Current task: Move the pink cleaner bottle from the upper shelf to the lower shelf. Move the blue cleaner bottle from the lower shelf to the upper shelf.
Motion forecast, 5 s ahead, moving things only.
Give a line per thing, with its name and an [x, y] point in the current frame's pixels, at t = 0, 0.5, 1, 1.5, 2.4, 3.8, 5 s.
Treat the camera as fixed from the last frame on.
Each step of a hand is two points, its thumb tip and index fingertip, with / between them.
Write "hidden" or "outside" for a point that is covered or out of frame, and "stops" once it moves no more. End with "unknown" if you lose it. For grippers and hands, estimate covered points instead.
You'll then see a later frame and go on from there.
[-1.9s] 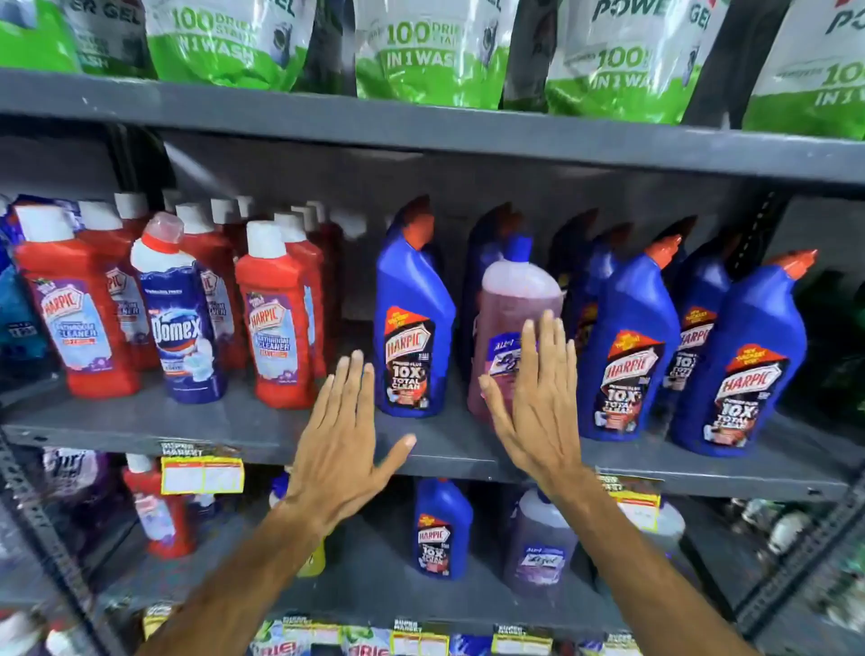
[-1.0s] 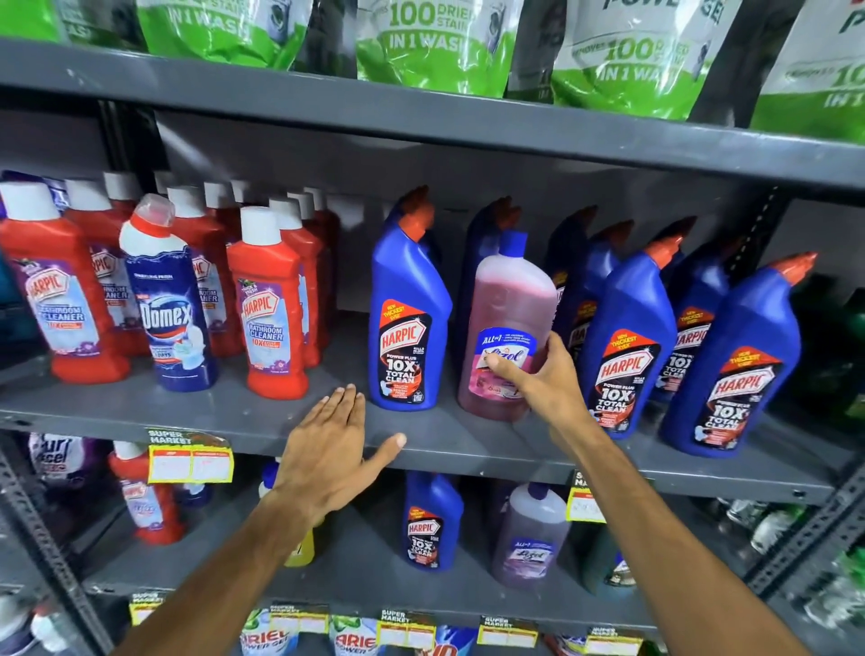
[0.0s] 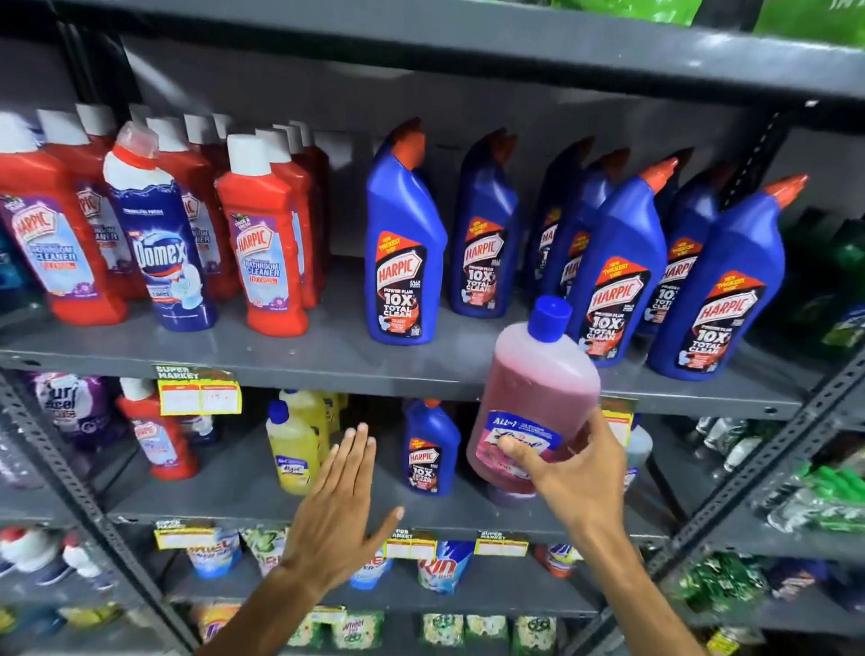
pink Lizol cleaner bottle: [535, 403] [507, 479] [492, 466] [482, 453] [478, 463] stops
blue Harpic cleaner bottle: [430, 448] [430, 448] [430, 448] [430, 448] [423, 445] [494, 312] [496, 271]
left hand: [399, 506]/[367, 439] [395, 523]/[369, 470] [400, 520]/[370, 470] [405, 523]/[371, 473] [402, 520]/[372, 482] [407, 384]/[346, 307] [407, 387]/[356, 317]
right hand: [498, 450]/[546, 411] [481, 510]/[525, 492] [469, 479]/[510, 477] [454, 468]/[495, 473] [408, 431]/[424, 415] [477, 295]/[518, 252] [482, 341]/[505, 300]

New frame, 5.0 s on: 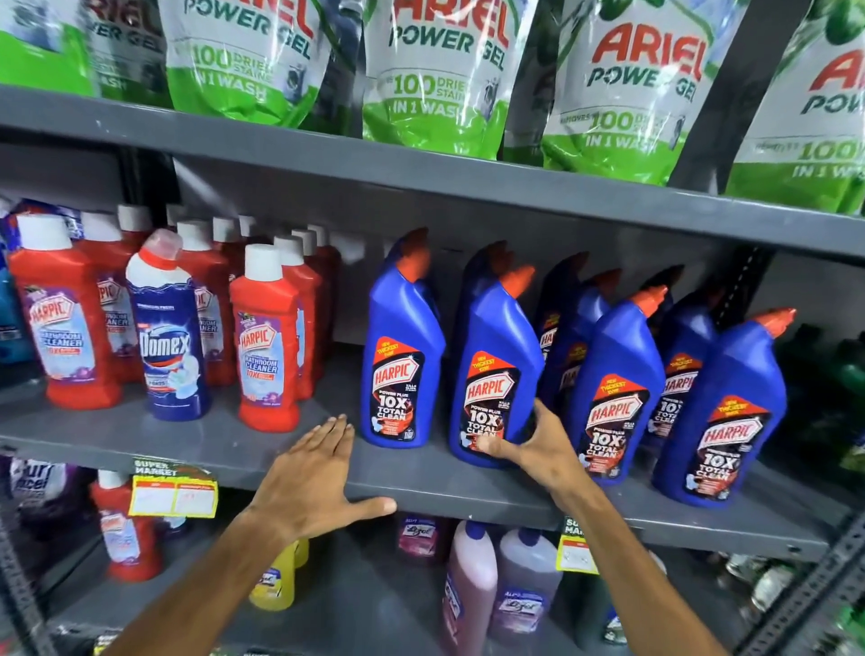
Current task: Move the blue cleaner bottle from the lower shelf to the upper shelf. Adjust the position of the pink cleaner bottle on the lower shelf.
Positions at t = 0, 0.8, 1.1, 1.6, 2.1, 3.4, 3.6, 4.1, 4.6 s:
pink Lizol cleaner bottle: [470, 588] [470, 588] [470, 588] [470, 588] [470, 580] [423, 547] stops
left hand: [394, 500]/[349, 414] [397, 499]/[352, 414] [398, 499]/[351, 415] [385, 590]/[343, 504] outside/[338, 590] outside/[340, 591] stops
right hand: [477, 451]/[502, 405] [472, 451]/[490, 410] [469, 448]/[492, 408] [492, 532]/[514, 495] [449, 622]/[486, 595] [407, 611]/[427, 578] [409, 610]/[428, 577] [412, 616]/[429, 581] [415, 619]/[429, 583]

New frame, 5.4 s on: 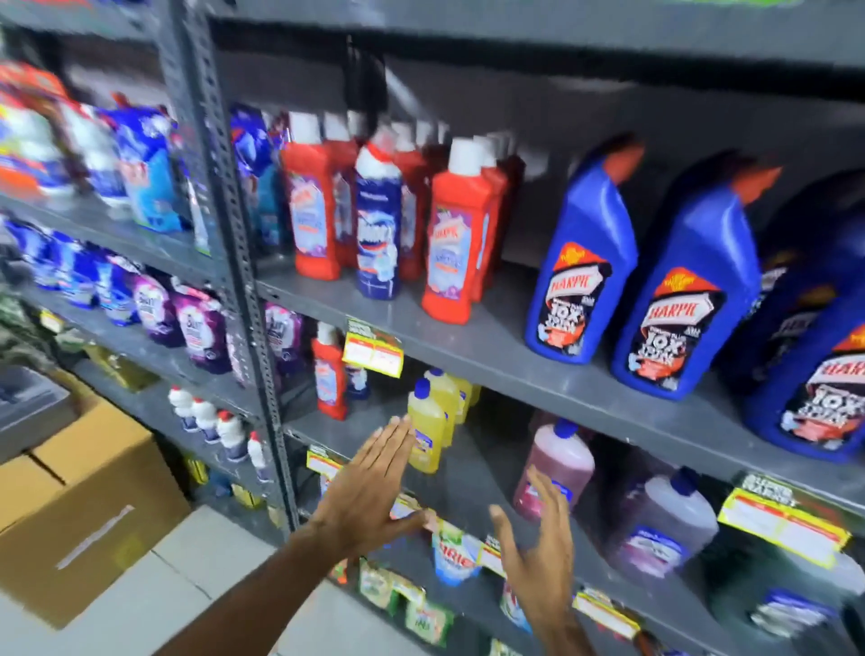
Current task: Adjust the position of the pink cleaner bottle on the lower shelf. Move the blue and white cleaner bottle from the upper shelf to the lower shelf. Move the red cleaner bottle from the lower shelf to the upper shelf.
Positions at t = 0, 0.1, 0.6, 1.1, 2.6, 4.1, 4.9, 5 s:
blue and white Domex bottle: [378, 219] [378, 219] [378, 219] [382, 220] [333, 398] [365, 374] stops
red Harpic cleaner bottle: [330, 372] [330, 372] [330, 372] [330, 372] [330, 372] [330, 372] [325, 400] [321, 403]
left hand: [436, 512]/[410, 431] [412, 477]/[384, 397] [321, 328]/[287, 268] [312, 318]/[294, 272] [306, 441]/[294, 401] [331, 435]/[307, 405] [310, 446]/[295, 410] [303, 449]/[291, 405]
right hand: [494, 510]/[525, 474] [471, 468]/[497, 431] [372, 285]/[408, 255] [364, 265]/[391, 252] [330, 441]/[347, 420] [335, 412]/[357, 407] [316, 431]/[337, 422] [312, 435]/[336, 425]

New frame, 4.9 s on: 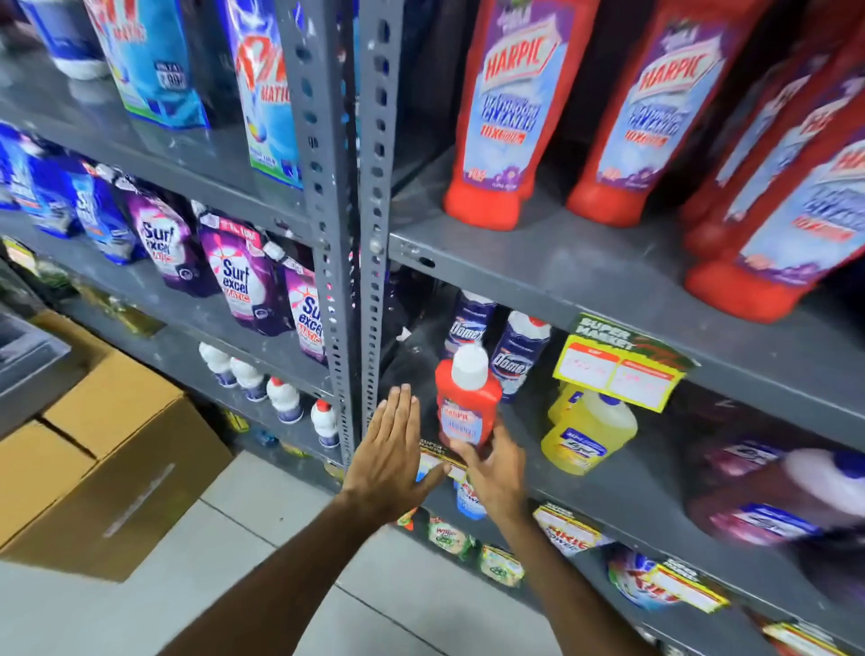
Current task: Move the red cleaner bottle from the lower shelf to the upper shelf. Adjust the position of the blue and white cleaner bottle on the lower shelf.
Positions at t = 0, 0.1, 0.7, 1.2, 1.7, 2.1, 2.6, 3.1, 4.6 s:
red Harpic cleaner bottle: [466, 402] [474, 416] [657, 294] [665, 118] [641, 123] [635, 124] [633, 129] [634, 135] [627, 182]
left hand: [446, 461]/[408, 404] [448, 474]/[414, 406] [507, 333]/[444, 208] [520, 293]/[447, 206] [519, 290]/[447, 219] [516, 290]/[449, 212] [515, 290]/[449, 214] [514, 291]/[449, 216] [462, 437]/[422, 387]
right hand: [452, 441]/[471, 421] [459, 455]/[480, 432] [565, 392]/[600, 348] [594, 221]/[636, 177] [588, 213]/[623, 174] [585, 237]/[623, 181] [584, 234]/[626, 184] [589, 239]/[628, 189] [492, 412]/[534, 390]

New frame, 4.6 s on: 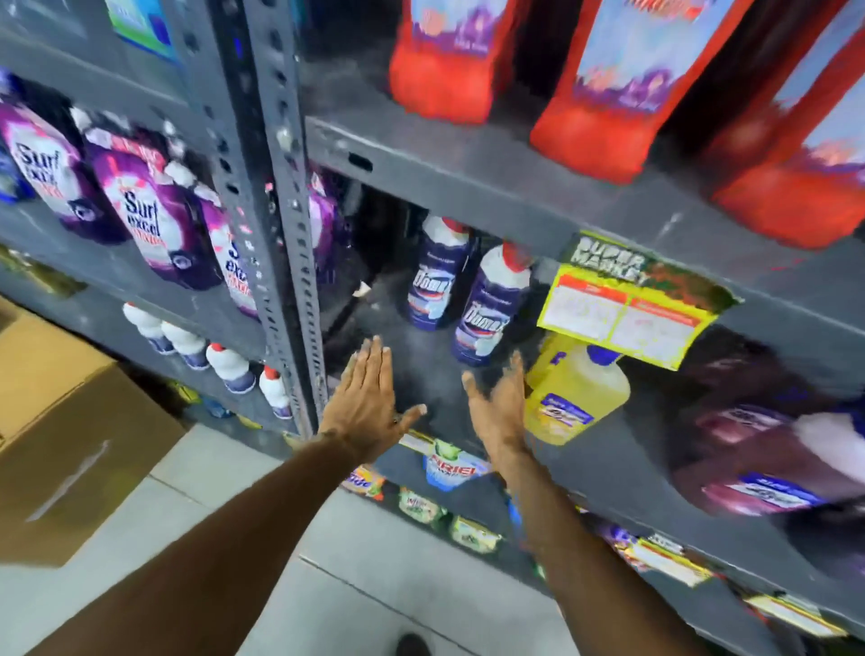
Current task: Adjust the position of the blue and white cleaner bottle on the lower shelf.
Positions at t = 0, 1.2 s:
blue and white Domex bottle: [491, 306] [416, 295]
right hand: [463, 377]/[511, 352] [398, 353]/[424, 335]

